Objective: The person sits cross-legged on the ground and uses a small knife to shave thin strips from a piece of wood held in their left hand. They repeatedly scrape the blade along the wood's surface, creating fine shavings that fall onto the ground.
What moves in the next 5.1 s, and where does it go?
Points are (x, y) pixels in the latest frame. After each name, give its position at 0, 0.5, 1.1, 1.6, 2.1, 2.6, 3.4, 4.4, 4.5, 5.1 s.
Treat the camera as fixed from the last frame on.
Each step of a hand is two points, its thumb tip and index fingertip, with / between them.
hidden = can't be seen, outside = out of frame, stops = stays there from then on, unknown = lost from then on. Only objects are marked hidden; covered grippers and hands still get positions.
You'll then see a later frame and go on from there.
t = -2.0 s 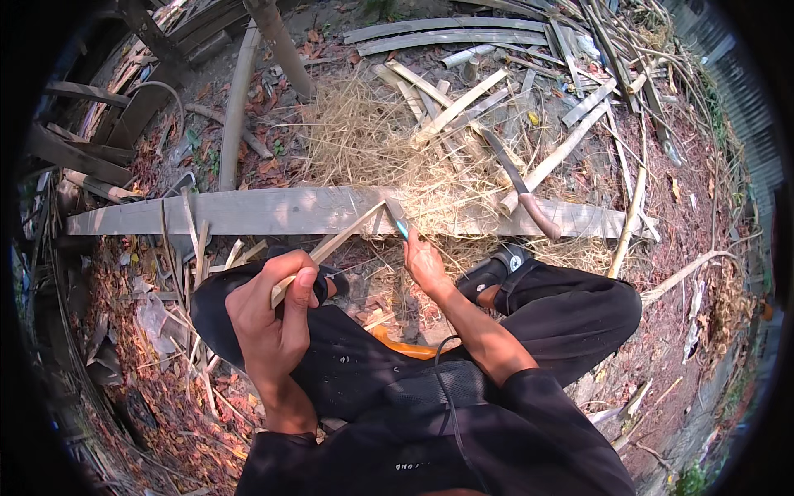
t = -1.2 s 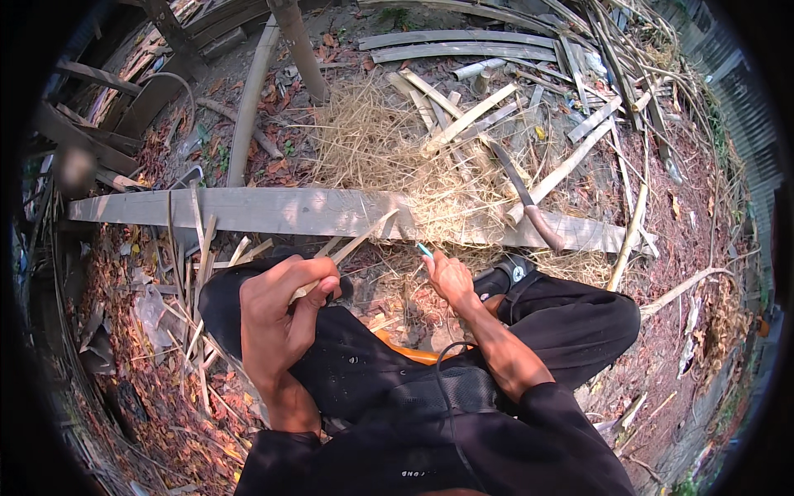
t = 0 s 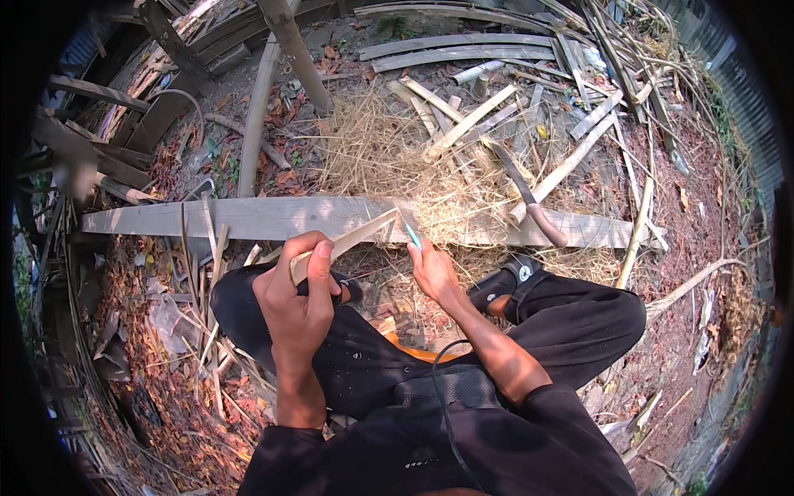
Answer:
flat pale bamboo strip: (349, 238) (340, 245) (337, 249) (356, 253) (357, 249) (360, 245) (351, 246) (359, 245) (359, 243) (350, 248)
small blue-handled knife: (409, 231) (366, 240) (350, 260) (407, 241) (413, 233) (412, 232) (385, 243) (410, 244) (419, 252) (400, 229)
left hand: (323, 247)/(329, 248) (313, 250)/(318, 252) (281, 257)/(283, 202) (309, 268)/(307, 212) (313, 270)/(309, 215) (308, 269)/(329, 236) (296, 266)/(292, 212) (298, 254)/(300, 205) (300, 254)/(302, 205) (289, 261)/(286, 208)
right hand: (412, 247)/(421, 252) (377, 261)/(393, 264) (363, 299)/(383, 297) (415, 269)/(426, 280) (417, 253)/(428, 264) (413, 245)/(424, 252) (393, 269)/(406, 278) (410, 261)/(421, 266) (418, 265)/(428, 270) (400, 247)/(406, 257)

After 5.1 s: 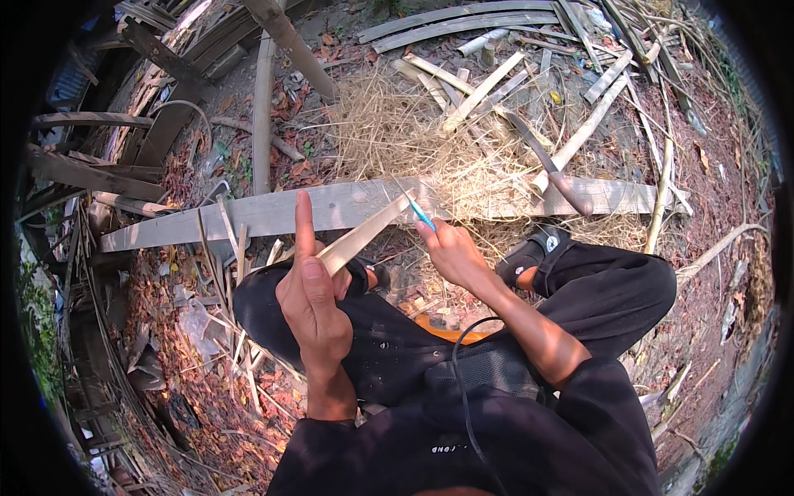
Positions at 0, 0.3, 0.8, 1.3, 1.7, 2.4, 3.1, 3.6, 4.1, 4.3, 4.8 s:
flat pale bamboo strip: (361, 236) (360, 236) (357, 234) (356, 225) (353, 227) (371, 221) (368, 208) (332, 220) (343, 219) (336, 220) (351, 224)
small blue-handled knife: (416, 208) (364, 261) (403, 228) (434, 217) (407, 242) (441, 230) (409, 226) (418, 202) (404, 208) (421, 206) (422, 193)
left hand: (299, 257)/(292, 204) (298, 260)/(278, 207) (299, 260)/(285, 206) (301, 254)/(303, 204) (318, 243)/(306, 196) (315, 238)/(320, 195) (306, 234)/(305, 183) (241, 253)/(276, 222) (250, 264)/(290, 249) (245, 257)/(286, 245) (272, 263)/(310, 260)
right hand: (417, 227)/(425, 236) (381, 299)/(401, 302) (415, 274)/(430, 281) (439, 251)/(448, 266) (418, 273)/(431, 280) (440, 241)/(450, 253) (423, 236)/(436, 251) (427, 217)/(437, 233) (416, 218)/(427, 230) (426, 214)/(435, 228) (426, 206)/(435, 220)

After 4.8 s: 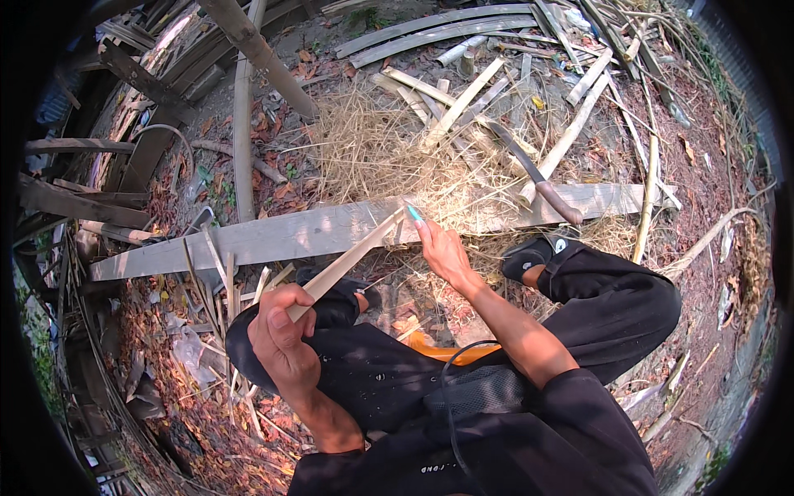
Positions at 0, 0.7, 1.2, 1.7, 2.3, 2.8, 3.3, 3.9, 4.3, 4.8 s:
flat pale bamboo strip: (344, 263) (361, 265) (361, 261) (360, 267) (364, 278) (384, 283) (382, 275) (368, 278) (359, 278) (350, 280)
small blue-handled knife: (412, 212) (407, 231) (412, 229) (411, 223) (411, 223) (417, 269) (406, 274) (410, 259) (391, 261) (400, 243)
left hand: (264, 311)/(303, 300) (304, 318)/(333, 310) (308, 302)/(334, 307) (313, 315)/(336, 312) (351, 321)/(329, 297) (370, 350)/(360, 340) (367, 338)/(351, 329) (350, 330)/(331, 322) (338, 325)/(323, 318) (329, 319)/(313, 311)
right hand: (417, 226)/(426, 239) (411, 243)/(417, 253) (417, 238)/(425, 251) (415, 237)/(426, 250) (423, 243)/(427, 260) (422, 289)/(437, 302) (411, 292)/(424, 304) (413, 274)/(425, 290) (400, 274)/(414, 290) (407, 254)/(420, 269)

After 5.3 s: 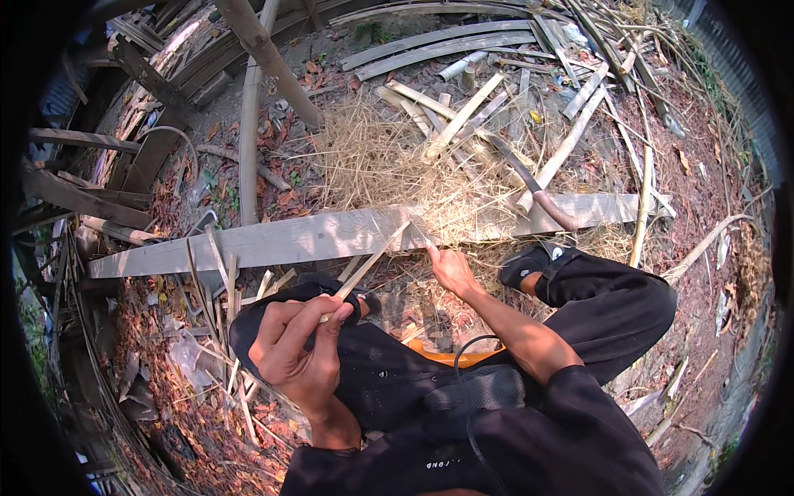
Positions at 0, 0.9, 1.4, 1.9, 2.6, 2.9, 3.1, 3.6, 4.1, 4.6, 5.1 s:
small blue-handled knife: (426, 241) (429, 236) (376, 273) (425, 260) (413, 247) (410, 238) (417, 240) (403, 241) (407, 233) (395, 238) (410, 234)
left hand: (347, 307)/(331, 297) (324, 294)/(310, 285) (322, 293)/(304, 293) (335, 297)/(320, 298) (336, 299)/(314, 299) (334, 298)/(314, 299) (336, 295)/(317, 295) (315, 293)/(298, 293) (320, 275)/(305, 275) (320, 277)/(304, 280) (336, 280)/(321, 280)
right hand: (425, 248)/(434, 264) (429, 238)/(442, 257) (390, 287)/(405, 305) (420, 265)/(436, 291) (416, 258)/(429, 279) (413, 248)/(420, 270) (416, 246)/(426, 268) (403, 249)/(412, 265) (406, 242)/(416, 254) stops

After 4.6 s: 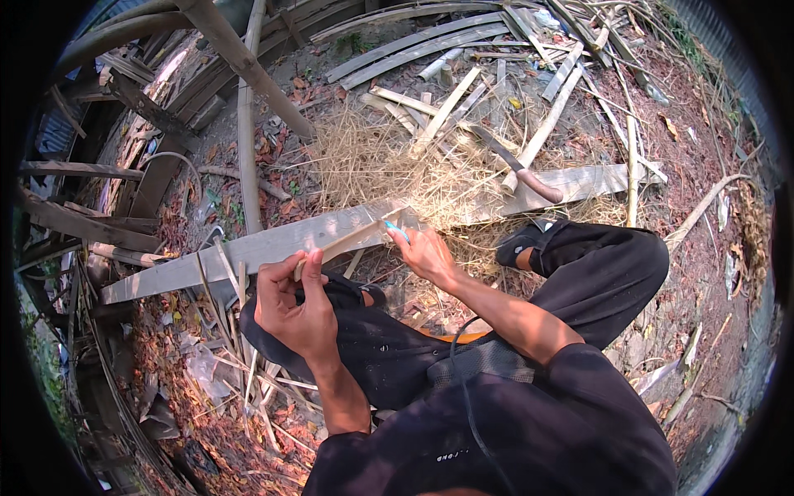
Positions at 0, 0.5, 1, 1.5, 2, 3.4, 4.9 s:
small blue-handled knife: (388, 226) (403, 222) (409, 222) (412, 225) (405, 226) (409, 225) (412, 211)
left hand: (314, 249)/(299, 251) (327, 249)/(314, 249) (328, 256)/(311, 254) (324, 261)/(307, 260) (305, 255)/(292, 265) (337, 273)/(318, 271) (338, 257)/(320, 259)
right hand: (398, 227)/(414, 243) (403, 231)/(416, 242) (409, 228)/(421, 237) (412, 228)/(423, 242) (405, 233)/(415, 242) (418, 233)/(427, 239) (414, 221)/(428, 245)

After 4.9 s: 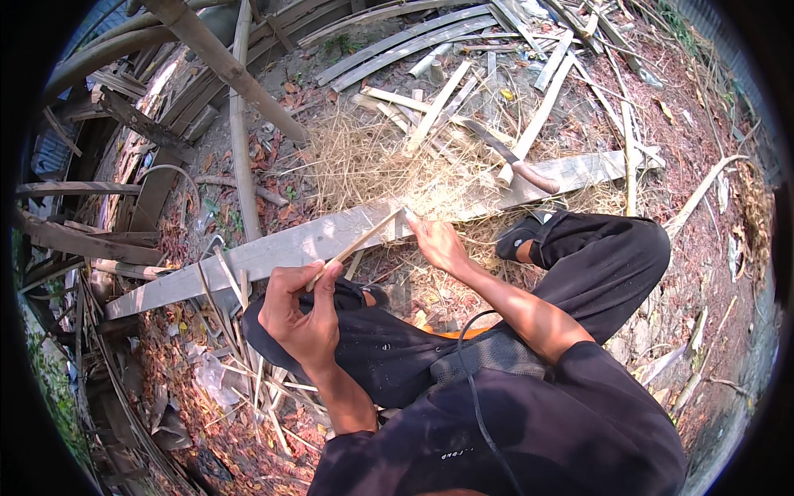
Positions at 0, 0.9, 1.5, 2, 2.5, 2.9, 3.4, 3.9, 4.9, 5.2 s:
small blue-handled knife: (407, 212) (406, 225) (414, 225) (358, 263) (361, 265) (379, 260) (404, 237) (394, 239) (411, 222) (417, 229)
left hand: (332, 263)/(314, 266) (341, 278)/(321, 278) (324, 273)/(310, 267) (327, 273)/(314, 266) (336, 272)/(322, 262) (321, 273)/(314, 262) (334, 272)/(320, 262) (313, 270)/(303, 260) (334, 286)/(319, 278) (334, 288)/(322, 281)
right hand: (410, 221)/(425, 244) (408, 231)/(421, 243) (415, 227)/(427, 240) (367, 277)/(392, 294) (370, 278)/(389, 298) (389, 268)/(412, 294) (405, 242)/(424, 268) (400, 244)/(413, 260) (414, 232)/(425, 247) (417, 238)/(428, 252)

